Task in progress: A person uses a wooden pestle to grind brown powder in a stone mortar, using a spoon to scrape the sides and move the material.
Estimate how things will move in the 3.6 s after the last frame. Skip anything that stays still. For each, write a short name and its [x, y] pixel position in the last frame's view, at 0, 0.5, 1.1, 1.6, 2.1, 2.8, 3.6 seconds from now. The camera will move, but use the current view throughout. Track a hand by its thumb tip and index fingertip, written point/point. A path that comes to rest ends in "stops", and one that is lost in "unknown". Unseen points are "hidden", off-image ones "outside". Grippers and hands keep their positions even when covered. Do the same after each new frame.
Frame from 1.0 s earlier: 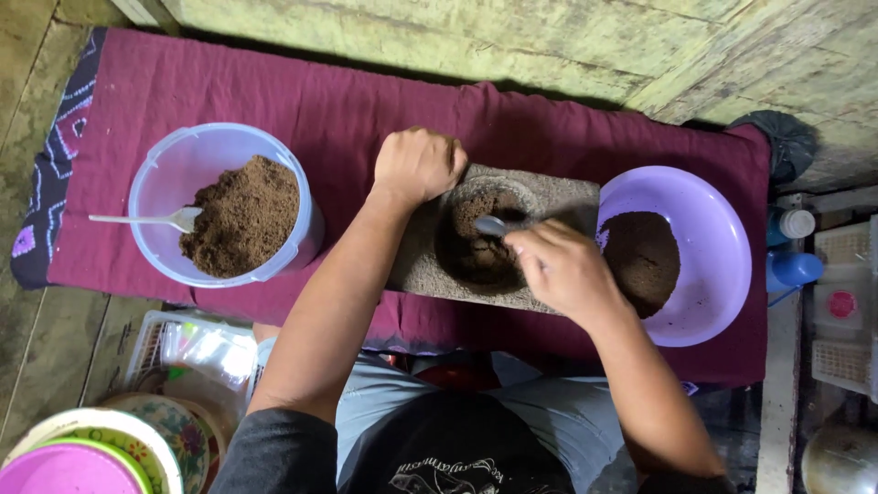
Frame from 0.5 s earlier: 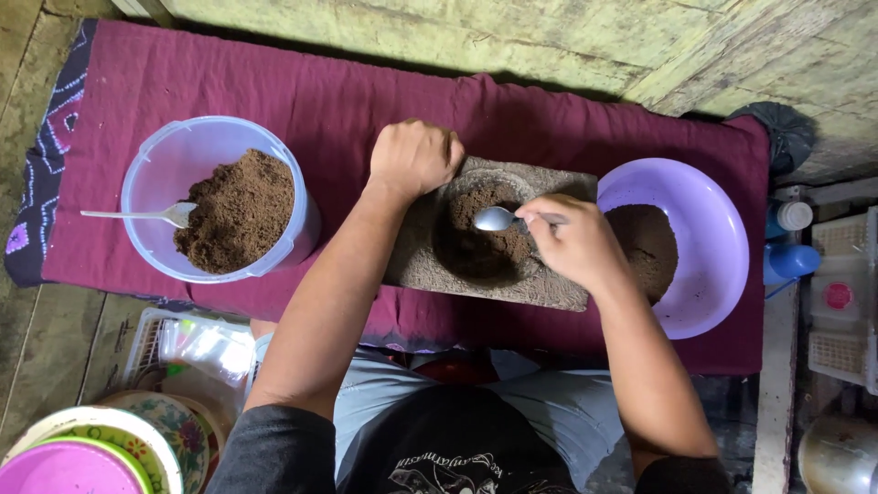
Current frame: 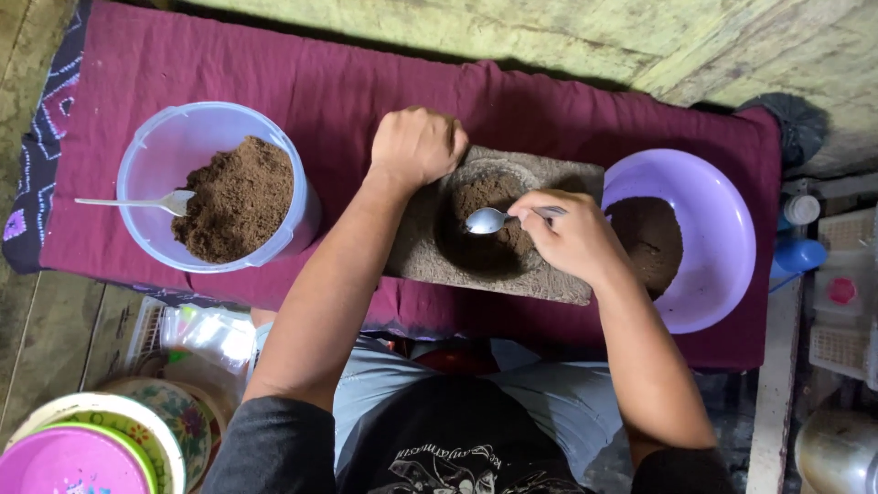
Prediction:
metal spoon: [509, 217] [504, 219] [524, 223] [497, 214] [536, 226] [508, 232] [522, 218]
right hand: [527, 212]/[515, 219] [523, 215]/[510, 224] [538, 216]/[536, 227] [516, 214]/[497, 226] [532, 235]/[523, 238] [494, 231]/[486, 238] [518, 219]/[510, 226]

